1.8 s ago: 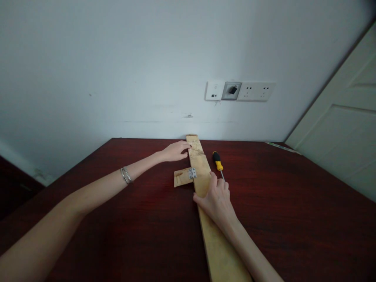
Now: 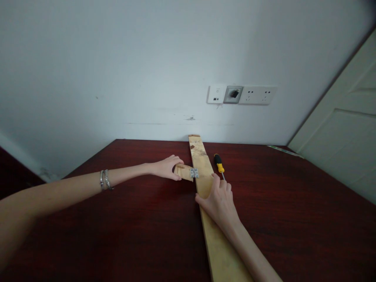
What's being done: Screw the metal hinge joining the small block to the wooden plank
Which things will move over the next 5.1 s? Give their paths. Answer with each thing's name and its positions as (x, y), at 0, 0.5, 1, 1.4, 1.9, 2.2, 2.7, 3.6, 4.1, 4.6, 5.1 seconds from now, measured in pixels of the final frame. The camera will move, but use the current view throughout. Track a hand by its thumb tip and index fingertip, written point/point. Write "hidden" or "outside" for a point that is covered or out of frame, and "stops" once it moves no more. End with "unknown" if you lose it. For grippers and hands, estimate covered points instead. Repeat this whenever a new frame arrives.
long wooden plank: (206, 186) (206, 186) (207, 186) (208, 186) (207, 189) (209, 188) (209, 188) (211, 186) (213, 184) stops
small wooden block with metal hinge: (184, 172) (190, 167) (207, 165) (210, 167) (207, 175) (209, 173) (208, 175) (206, 164) (193, 169) (191, 173) (192, 173)
left hand: (180, 180)/(184, 167) (189, 174)/(194, 156) (205, 175)/(211, 158) (209, 177)/(213, 159) (210, 175)/(215, 160) (209, 165)/(212, 158) (211, 180)/(215, 171) (207, 175)/(214, 151) (190, 178)/(194, 153) (188, 184)/(193, 165) (189, 179)/(191, 160)
right hand: (201, 193)/(213, 175) (201, 194)/(213, 176) (202, 193)/(217, 173) (203, 193)/(221, 170) (203, 195)/(219, 170) (205, 195)/(218, 177) (205, 195)/(213, 192) (206, 194)/(214, 193) (206, 192)/(216, 191) stops

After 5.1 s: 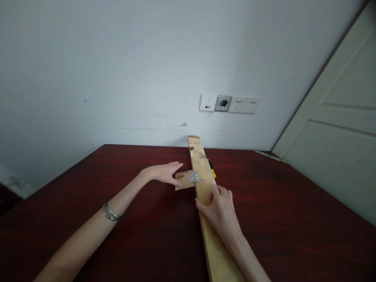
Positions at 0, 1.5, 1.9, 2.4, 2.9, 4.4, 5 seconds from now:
long wooden plank: (207, 190) (297, 193) (297, 195) (297, 195) (296, 196) (293, 195) (293, 195)
small wooden block with metal hinge: (184, 180) (266, 188) stops
black and yellow screwdriver: (213, 172) (213, 172) (213, 172) (213, 172) (213, 172) (212, 173) (225, 163)
left hand: (182, 187)/(184, 167) (186, 167)/(189, 165) stops
right hand: (199, 199)/(210, 199) (291, 204)/(312, 210) (291, 205)/(312, 211) (291, 206)/(311, 211) (291, 207)/(307, 211) (209, 172)/(213, 169) (222, 160)/(225, 158)

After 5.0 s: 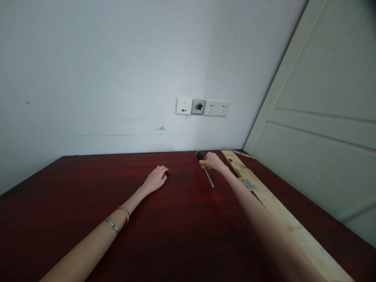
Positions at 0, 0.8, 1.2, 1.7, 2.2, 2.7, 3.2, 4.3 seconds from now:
black and yellow screwdriver: (203, 165) (217, 164) (224, 163) (220, 162) stops
left hand: (165, 174)/(169, 172) (164, 175)/(169, 173) (164, 175)/(169, 173) (165, 175)/(167, 174) (164, 176)/(167, 173) (163, 176)/(167, 173) (163, 176)/(166, 173) (241, 196)/(237, 180)

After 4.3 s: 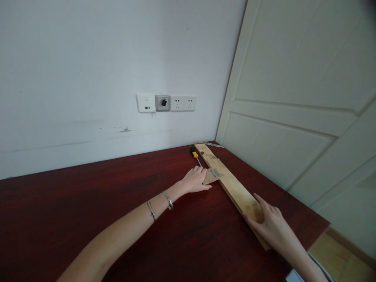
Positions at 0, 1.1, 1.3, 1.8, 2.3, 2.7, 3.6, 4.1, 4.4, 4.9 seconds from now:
long wooden plank: (228, 179) (226, 180) (222, 180) (189, 186) (155, 207) stops
small wooden block with metal hinge: (210, 176) (207, 176) (202, 176) (163, 183) (124, 211) (122, 212) (125, 209) stops
left hand: (211, 187)/(207, 173) (207, 184)/(206, 171) (201, 185)/(202, 169) (163, 196)/(168, 173) (119, 230)/(132, 198) (116, 233)/(130, 204) (119, 225)/(132, 200) (118, 226)/(132, 201) stops
right hand: (246, 212)/(253, 195) (242, 212)/(251, 196) (238, 215)/(247, 198) (202, 235)/(214, 211) (165, 267)/(176, 234) (162, 268)/(172, 236) (160, 265)/(170, 238) (156, 259)/(165, 228) (153, 199)/(150, 198) (147, 195)/(141, 193)

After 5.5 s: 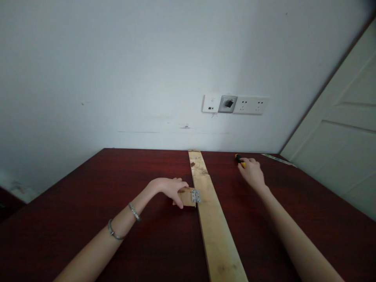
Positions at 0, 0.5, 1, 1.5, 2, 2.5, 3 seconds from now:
black and yellow screwdriver: (243, 164) (245, 164) (243, 159) (218, 152) (207, 162) (203, 164) (202, 165)
right hand: (238, 164)/(239, 160) (243, 165)/(247, 165) (240, 159)/(244, 160) (217, 151)/(219, 146) (207, 162)/(208, 157) (202, 162)/(204, 158) (201, 164)/(202, 158)

